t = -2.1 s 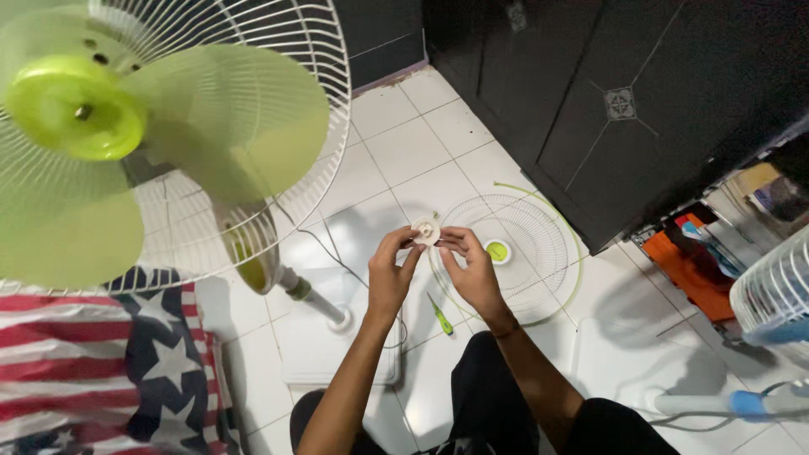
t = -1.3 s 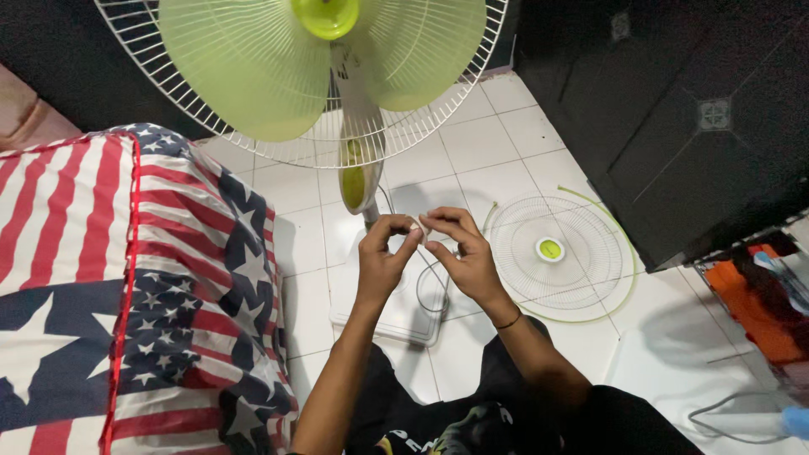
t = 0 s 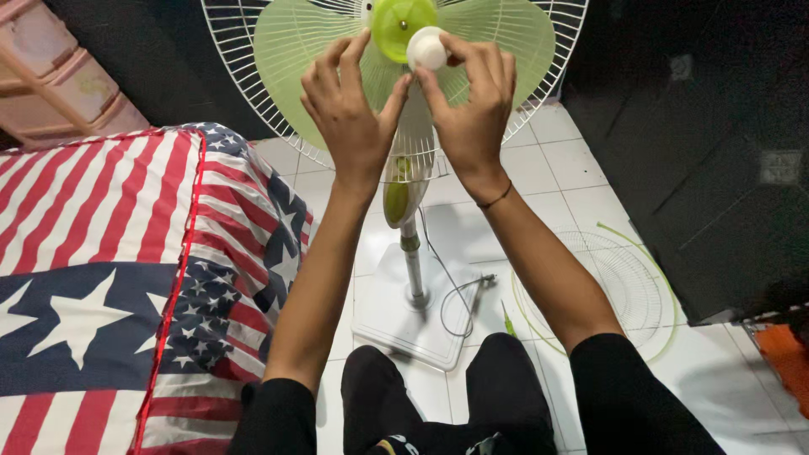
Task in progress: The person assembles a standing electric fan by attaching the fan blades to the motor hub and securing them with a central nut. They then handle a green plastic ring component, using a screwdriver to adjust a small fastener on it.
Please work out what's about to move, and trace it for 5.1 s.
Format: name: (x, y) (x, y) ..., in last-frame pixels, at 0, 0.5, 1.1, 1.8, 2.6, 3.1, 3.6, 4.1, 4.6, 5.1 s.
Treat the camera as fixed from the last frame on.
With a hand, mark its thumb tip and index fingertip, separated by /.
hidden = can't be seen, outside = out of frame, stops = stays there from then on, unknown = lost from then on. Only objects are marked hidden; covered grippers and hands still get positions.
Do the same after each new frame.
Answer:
white plastic fan blade nut: (429, 49) (402, 24) stops
left hand: (408, 82)/(365, 37) (397, 69)/(364, 11) (401, 66)/(367, 13) stops
right hand: (420, 74)/(441, 39) (390, 43)/(413, 19) (396, 47)/(412, 14) (395, 47)/(408, 14) (396, 45)/(409, 13) (391, 43)/(412, 12) (391, 47)/(416, 5) (397, 49)/(413, 3) stops

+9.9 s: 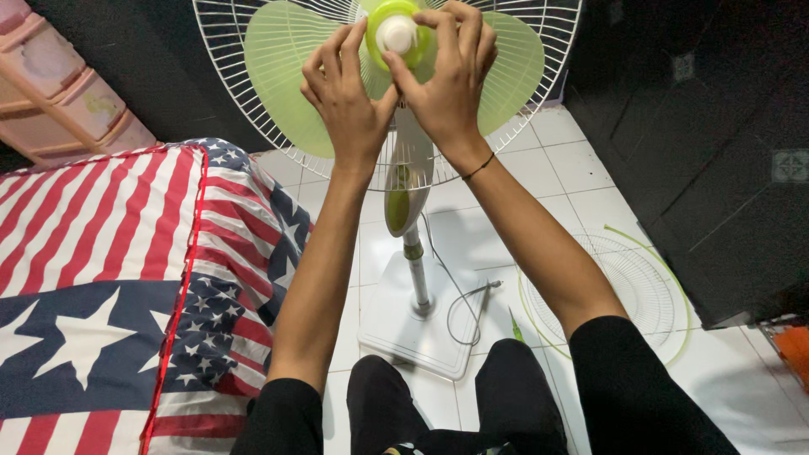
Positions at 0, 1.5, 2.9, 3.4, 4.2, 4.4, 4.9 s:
right hand: (391, 58)/(417, 22) (387, 57)/(414, 21) (391, 63)/(403, 16) (396, 62)/(399, 20) (386, 53)/(417, 30) (391, 55)/(411, 28) (387, 55)/(417, 33)

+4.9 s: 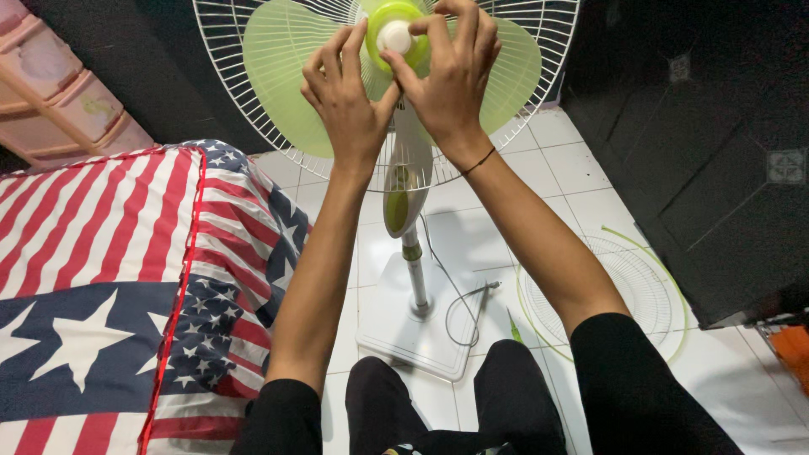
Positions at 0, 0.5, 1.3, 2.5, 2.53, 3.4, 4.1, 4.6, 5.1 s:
right hand: (387, 55)/(417, 33) (388, 61)/(415, 28) (389, 54)/(413, 27) (390, 55)/(413, 26) (392, 55)/(412, 26) (396, 63)/(402, 25) (389, 61)/(410, 22) (395, 62)/(401, 26) (401, 60)/(404, 26)

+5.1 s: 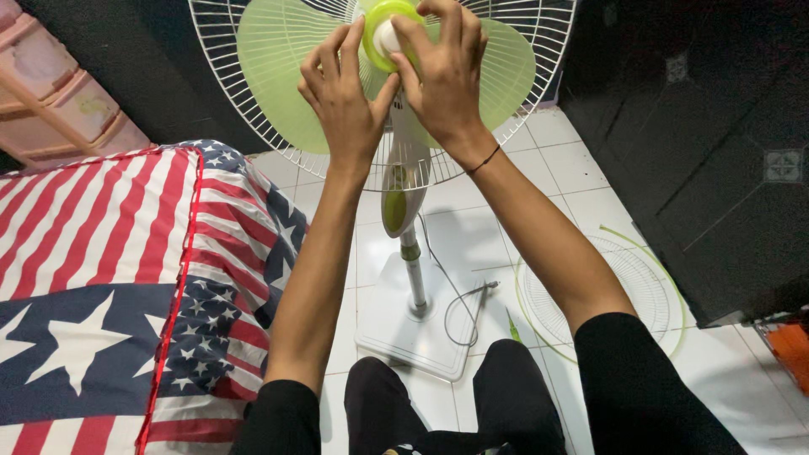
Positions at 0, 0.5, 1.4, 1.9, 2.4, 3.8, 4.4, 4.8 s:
left hand: (400, 79)/(359, 22) (398, 80)/(359, 22) (399, 78)/(357, 22) (397, 79)/(357, 22) (396, 78)/(355, 20) (396, 77)/(356, 20) (391, 74)/(351, 18) (387, 68)/(352, 13)
right hand: (398, 59)/(401, 25) (385, 54)/(409, 27) (397, 56)/(396, 22) (389, 55)/(402, 24) (383, 55)/(408, 25) (388, 55)/(397, 24) (379, 49)/(406, 22) (378, 54)/(404, 25)

